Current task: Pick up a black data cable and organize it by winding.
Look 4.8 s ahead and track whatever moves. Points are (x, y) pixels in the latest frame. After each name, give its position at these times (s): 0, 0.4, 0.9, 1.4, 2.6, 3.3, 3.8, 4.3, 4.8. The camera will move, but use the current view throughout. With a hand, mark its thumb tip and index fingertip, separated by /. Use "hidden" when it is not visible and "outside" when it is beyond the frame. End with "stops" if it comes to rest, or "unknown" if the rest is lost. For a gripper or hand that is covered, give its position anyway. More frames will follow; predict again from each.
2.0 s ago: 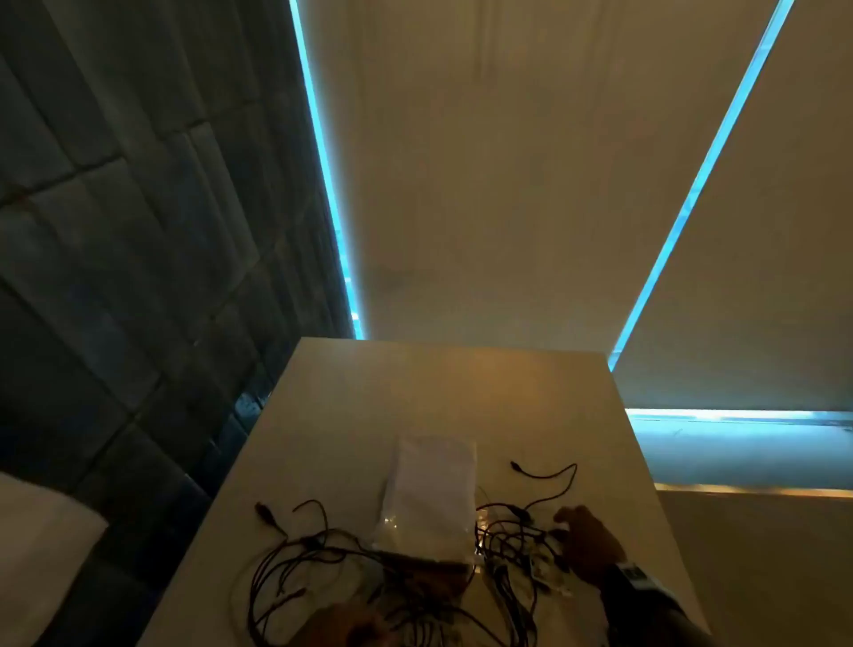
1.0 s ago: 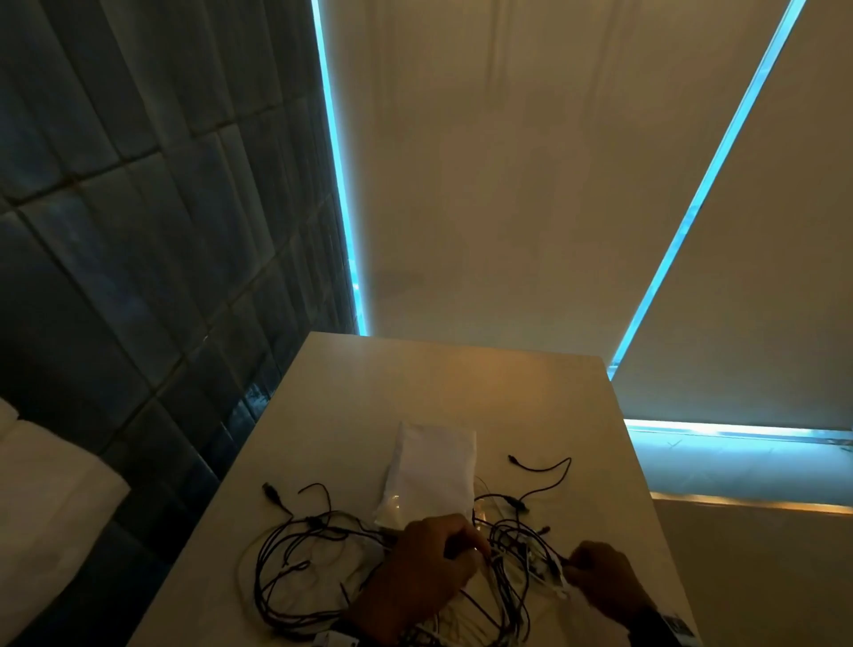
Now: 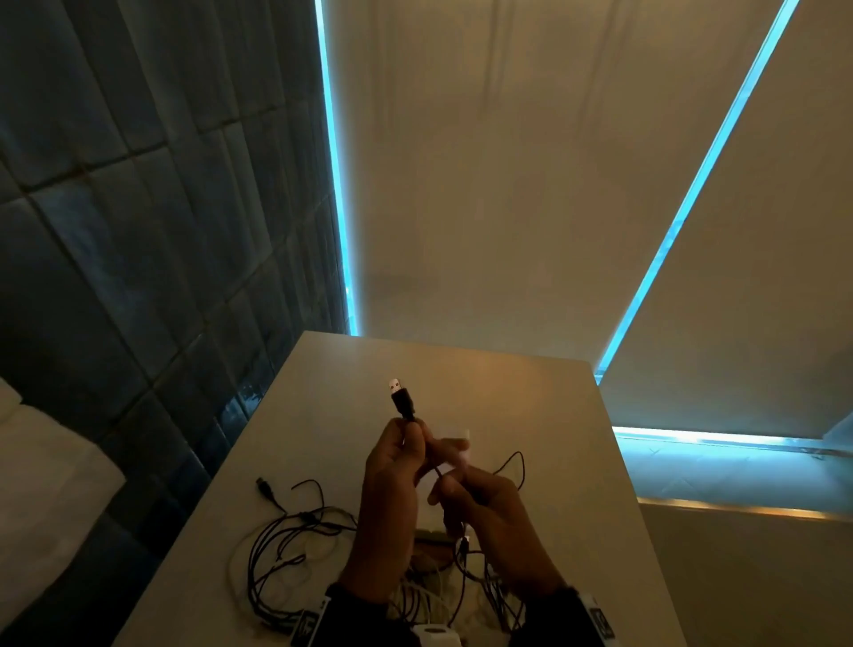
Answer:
black data cable: (439, 472) (430, 499) (399, 510) (404, 462) (381, 491) (386, 491) (389, 477) (376, 474) (374, 489)
left hand: (417, 422)/(438, 444) (400, 432)/(421, 457) (359, 429)/(380, 450) (376, 441)/(395, 470) (346, 430)/(361, 450) (361, 441)/(376, 458) (353, 435)/(363, 455) (340, 433)/(352, 454) (364, 451)/(381, 470)
right hand: (443, 475)/(433, 500) (437, 499)/(434, 525) (438, 518)/(443, 541) (423, 471)/(408, 482) (428, 519)/(430, 549) (403, 510)/(401, 538) (412, 527)/(419, 559) (417, 528)/(423, 556) (400, 487)/(392, 507)

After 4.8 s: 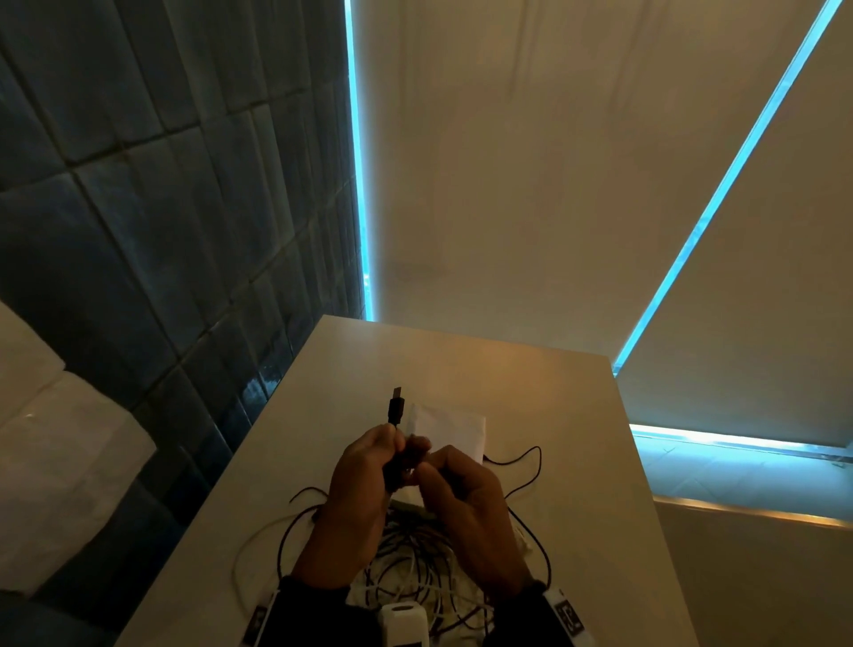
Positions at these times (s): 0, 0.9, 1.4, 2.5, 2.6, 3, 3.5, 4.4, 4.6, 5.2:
black data cable: (397, 467) (407, 454) (393, 455) (424, 459) (421, 459) (408, 439) (396, 458) (402, 448) (402, 448) (383, 445)
left hand: (387, 430)/(404, 450) (374, 416)/(385, 439) (361, 418)/(369, 439) (387, 425)/(398, 445) (385, 426)/(398, 447) (369, 405)/(380, 430) (365, 418)/(379, 443) (366, 415)/(374, 434) (363, 413)/(373, 434) (352, 410)/(362, 429)
right hand: (422, 466)/(415, 485) (419, 506)/(423, 535) (418, 517)/(419, 548) (411, 492)/(409, 517) (414, 495)/(414, 525) (422, 513)/(424, 549) (429, 489)/(423, 513) (409, 491)/(408, 520) (413, 501)/(414, 531) (430, 498)/(427, 525)

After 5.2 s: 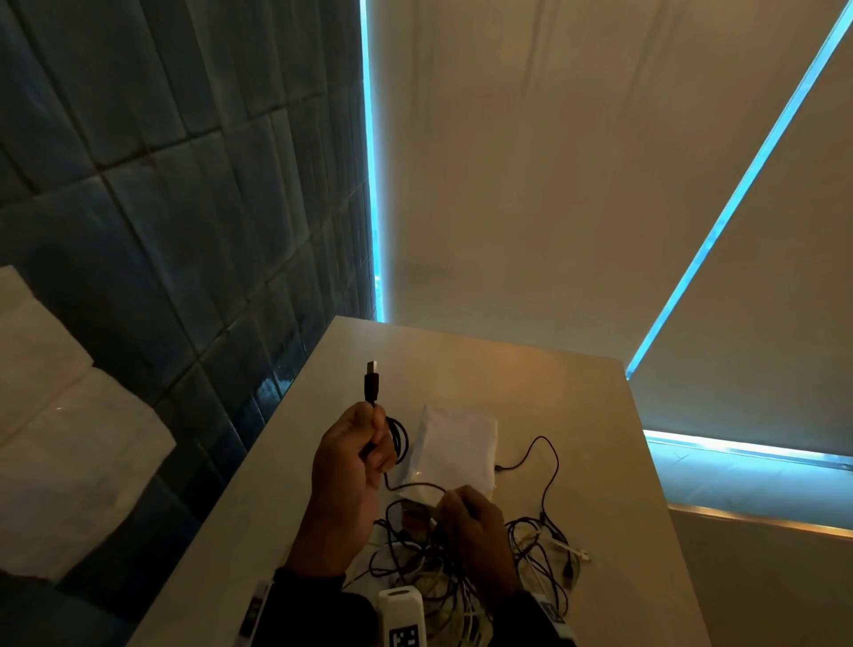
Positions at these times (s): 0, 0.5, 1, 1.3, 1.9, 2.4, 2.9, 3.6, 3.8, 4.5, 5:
black data cable: (399, 444) (405, 464) (418, 446) (413, 445) (397, 452) (407, 452) (415, 437) (404, 450) (405, 461) (417, 441) (408, 437)
left hand: (368, 408)/(379, 427) (392, 429)/(410, 447) (380, 412)/(389, 429) (378, 411)/(388, 428) (370, 417)/(387, 444) (392, 422)/(413, 440) (377, 408)/(389, 429) (372, 415)/(388, 441) (379, 424)/(394, 457) (383, 414)/(390, 438) (363, 406)/(380, 435)
right hand: (443, 498)/(440, 524) (427, 469)/(420, 480) (424, 498)/(425, 527) (423, 508)/(427, 539) (444, 478)/(442, 495) (416, 470)/(413, 479) (424, 491)/(423, 523) (436, 510)/(432, 531) (450, 478)/(448, 492) (418, 482)/(412, 500) (425, 513)/(425, 539)

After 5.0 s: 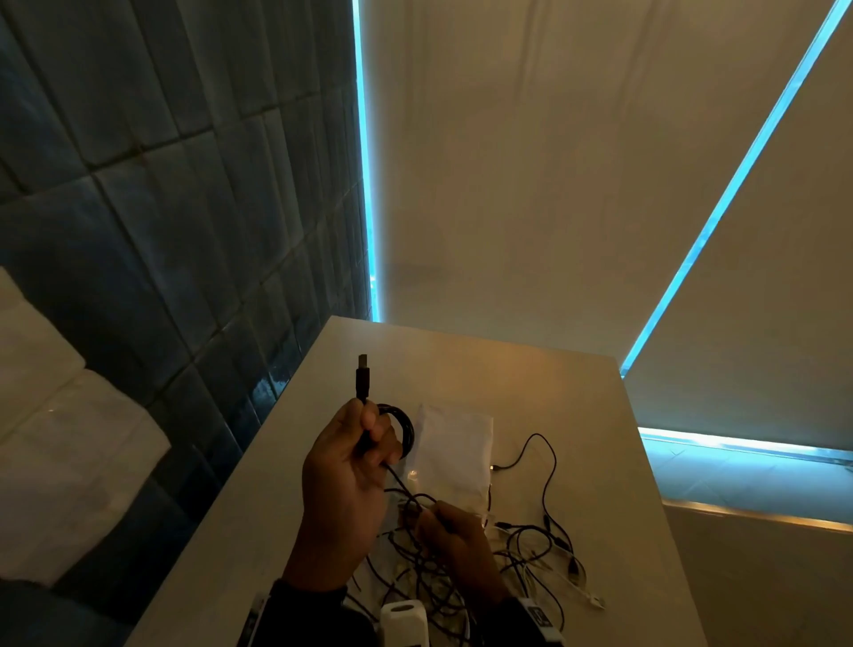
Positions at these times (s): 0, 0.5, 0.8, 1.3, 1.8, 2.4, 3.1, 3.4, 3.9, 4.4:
black data cable: (403, 435) (397, 451) (405, 450) (417, 438) (408, 434) (388, 444) (402, 447) (410, 429) (391, 417) (398, 441)
left hand: (357, 404)/(374, 432) (370, 414)/(379, 442) (383, 420)/(397, 449) (381, 411)/(387, 435) (365, 404)/(378, 427) (359, 407)/(377, 436) (388, 410)/(406, 433) (371, 398)/(390, 416) (349, 394)/(364, 411) (375, 408)/(394, 427)
right hand: (421, 511)/(421, 537) (445, 462)/(442, 482) (419, 454)/(412, 470) (414, 478)/(408, 496) (418, 501)/(409, 517) (442, 459)/(432, 469) (416, 457)/(407, 469) (421, 466)/(416, 500) (432, 492)/(426, 518) (427, 429)/(420, 447)

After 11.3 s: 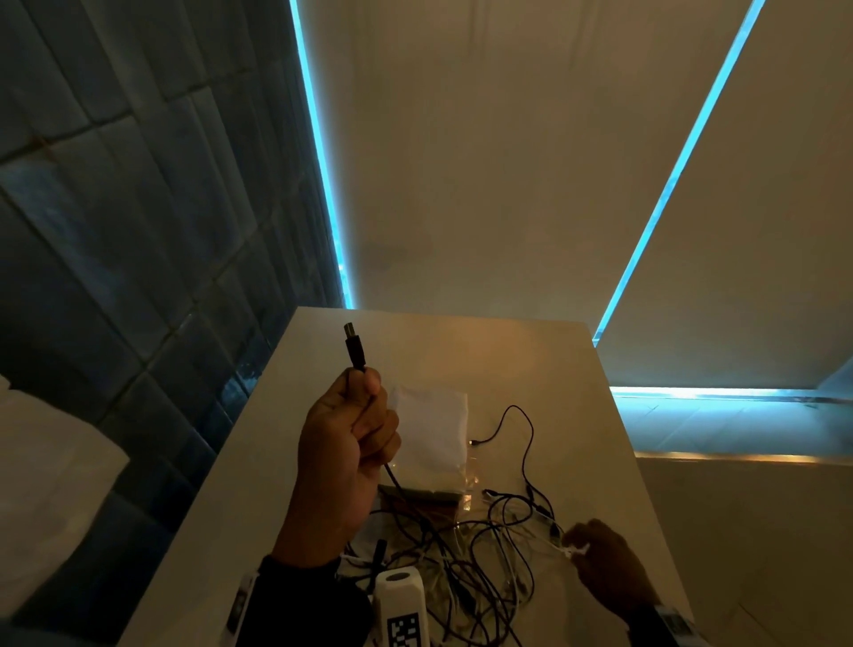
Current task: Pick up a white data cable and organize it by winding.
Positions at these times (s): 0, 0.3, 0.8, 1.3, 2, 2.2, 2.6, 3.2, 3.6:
black data cable: (397, 487) (394, 488) (411, 493) (422, 498) (422, 492) (413, 494) (404, 495) (390, 498) (393, 502)
white data cable: (520, 540) (507, 555) (513, 542) (490, 497) (468, 508) (416, 432) (423, 460) (430, 460) (427, 446)
left hand: (362, 376)/(375, 395) (363, 380)/(376, 401) (390, 385)/(410, 405) (425, 385)/(439, 395) (403, 382)/(427, 400) (383, 384)/(409, 408) (369, 381)/(392, 406) (355, 381)/(374, 405) (379, 391)/(406, 415)
right hand: (571, 551)/(557, 547) (554, 557)/(550, 541) (533, 461)/(542, 466) (442, 388)/(442, 408) (427, 414)/(421, 439) (425, 423)/(423, 452) (433, 461)/(434, 490) (462, 457)/(455, 478) (443, 409)/(427, 430)

